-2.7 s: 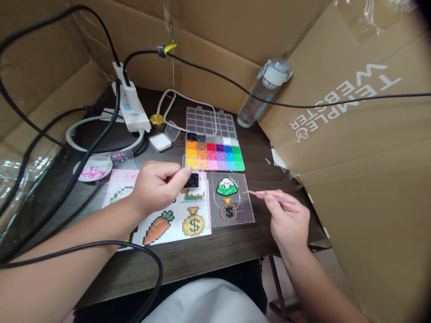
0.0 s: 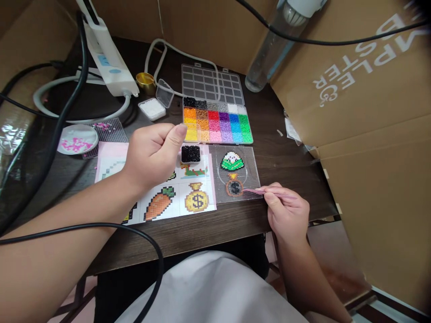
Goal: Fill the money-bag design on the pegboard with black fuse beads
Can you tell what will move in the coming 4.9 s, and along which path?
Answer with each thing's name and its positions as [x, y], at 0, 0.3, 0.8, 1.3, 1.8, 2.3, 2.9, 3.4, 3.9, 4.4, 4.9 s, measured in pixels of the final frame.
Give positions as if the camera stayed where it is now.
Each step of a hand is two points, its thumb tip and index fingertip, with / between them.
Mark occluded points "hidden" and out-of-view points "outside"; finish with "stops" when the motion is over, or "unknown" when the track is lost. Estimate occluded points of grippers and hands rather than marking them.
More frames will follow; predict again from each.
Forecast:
pink tweezers: [269, 192] [269, 193] [269, 194] [269, 194] [269, 195] [299, 171] [272, 105] [276, 109] [259, 109] [248, 84] [228, 103]
small clear box of black beads: [191, 153] [191, 153] [191, 154] [191, 154] [191, 154] [187, 155] [186, 153] [191, 151] [187, 149] [181, 149] [181, 148]
left hand: [188, 129]/[170, 158] [184, 128]/[174, 159] [186, 130]/[174, 159] [189, 133]/[168, 160] [189, 134]/[167, 159] [187, 134]/[164, 157] [184, 133]/[160, 155] [182, 130]/[168, 156] [178, 130]/[159, 154] [174, 128]/[154, 152] [173, 127]/[154, 152]
right hand: [265, 193]/[264, 193] [264, 194]/[262, 193] [264, 193]/[262, 192] [265, 194]/[263, 193] [264, 194]/[264, 193] [309, 171]/[308, 166] [278, 103]/[280, 108] [282, 104]/[284, 115] [268, 107]/[265, 109] [242, 81]/[239, 85] [222, 100]/[219, 103]

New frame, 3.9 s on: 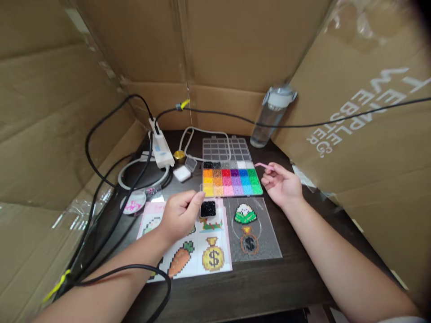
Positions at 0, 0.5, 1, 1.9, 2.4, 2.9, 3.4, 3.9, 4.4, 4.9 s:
pink tweezers: [266, 167] [252, 154] [239, 165] [235, 167] [235, 167] [235, 167] [240, 163] [277, 199] [282, 261] [282, 261]
right hand: [273, 166]/[271, 166] [247, 153]/[246, 154] [234, 164]/[232, 165] [230, 166]/[228, 168] [231, 166]/[228, 168] [230, 166]/[228, 168] [234, 162]/[231, 165] [272, 196]/[269, 193] [278, 262]/[272, 259] [278, 262]/[272, 259]

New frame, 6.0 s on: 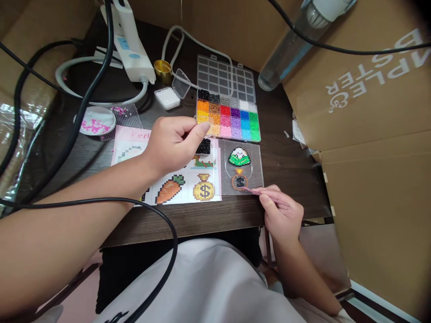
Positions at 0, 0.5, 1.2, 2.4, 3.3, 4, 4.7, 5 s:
pink tweezers: [266, 194] [266, 195] [265, 196] [269, 195] [322, 152] [251, 93] [239, 100] [239, 100]
small clear box of black beads: [203, 145] [204, 146] [204, 145] [203, 145] [203, 141] [199, 136] [202, 133] [202, 133]
left hand: [205, 128]/[181, 146] [207, 128]/[181, 146] [207, 128]/[180, 145] [209, 128]/[182, 146] [206, 127]/[181, 146] [193, 121]/[174, 141] [195, 122]/[179, 141] [196, 122]/[179, 142]
right hand: [261, 195]/[259, 193] [262, 196]/[258, 193] [261, 196]/[257, 193] [267, 194]/[266, 192] [333, 158]/[326, 155] [247, 87]/[246, 90] [233, 98]/[229, 98] [233, 98]/[229, 99]

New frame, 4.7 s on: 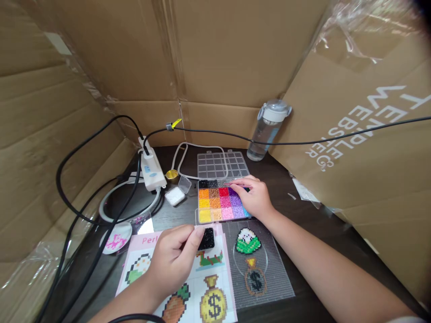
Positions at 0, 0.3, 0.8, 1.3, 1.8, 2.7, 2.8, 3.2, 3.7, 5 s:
pink tweezers: [237, 185] [237, 185] [237, 185] [252, 182] [303, 289] [302, 311] [302, 309] [303, 308] [304, 310] [237, 186]
small clear box of black beads: [206, 238] [206, 238] [207, 238] [207, 240] [209, 246] [212, 250] [212, 250] [212, 250] [212, 250] [206, 238]
left hand: [199, 228]/[185, 253] [199, 229]/[186, 254] [200, 230]/[186, 255] [200, 228]/[184, 253] [207, 234]/[188, 260] [210, 236]/[189, 261] [210, 235]/[190, 262] [210, 237]/[190, 262] [209, 237]/[190, 263] [199, 230]/[183, 256]
right hand: [232, 184]/[229, 185] [232, 184]/[229, 185] [231, 184]/[227, 185] [243, 179]/[239, 179] [296, 291]/[291, 293] [293, 307]/[286, 309] [292, 307]/[285, 307] [292, 306]/[285, 306] [292, 307]/[287, 307] [232, 184]/[229, 184]

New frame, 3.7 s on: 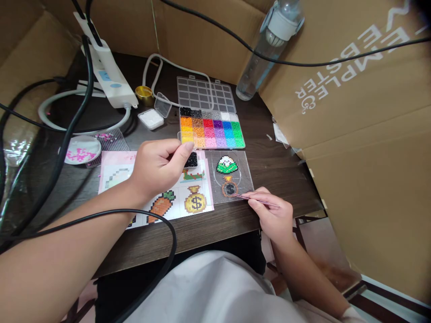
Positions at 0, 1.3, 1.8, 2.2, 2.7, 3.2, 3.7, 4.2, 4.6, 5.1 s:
pink tweezers: [258, 199] [218, 116] [218, 116] [217, 116] [223, 111] [271, 143] [259, 197] [256, 198] [255, 198] [259, 196]
small clear box of black beads: [191, 159] [186, 150] [185, 150] [185, 150] [185, 151] [189, 154] [191, 157] stops
left hand: [189, 149]/[169, 168] [178, 142]/[161, 162] unknown
right hand: [250, 200]/[247, 198] [213, 114]/[210, 113] [213, 114]/[210, 113] [213, 114]/[209, 114] [217, 109]/[214, 108] [264, 144]/[263, 139] [254, 199]/[250, 196] [252, 200]/[248, 196] [251, 201]/[247, 197] [255, 198]/[253, 195]

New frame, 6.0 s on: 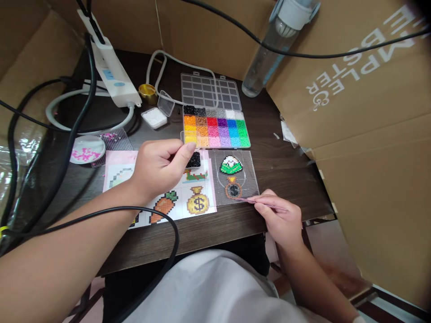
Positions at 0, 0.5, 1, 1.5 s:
pink tweezers: [263, 202] [263, 202] [265, 200] [277, 146]
right hand: [256, 203]/[251, 200] [257, 203]/[254, 200] [262, 203]/[262, 200] [273, 149]/[272, 146]

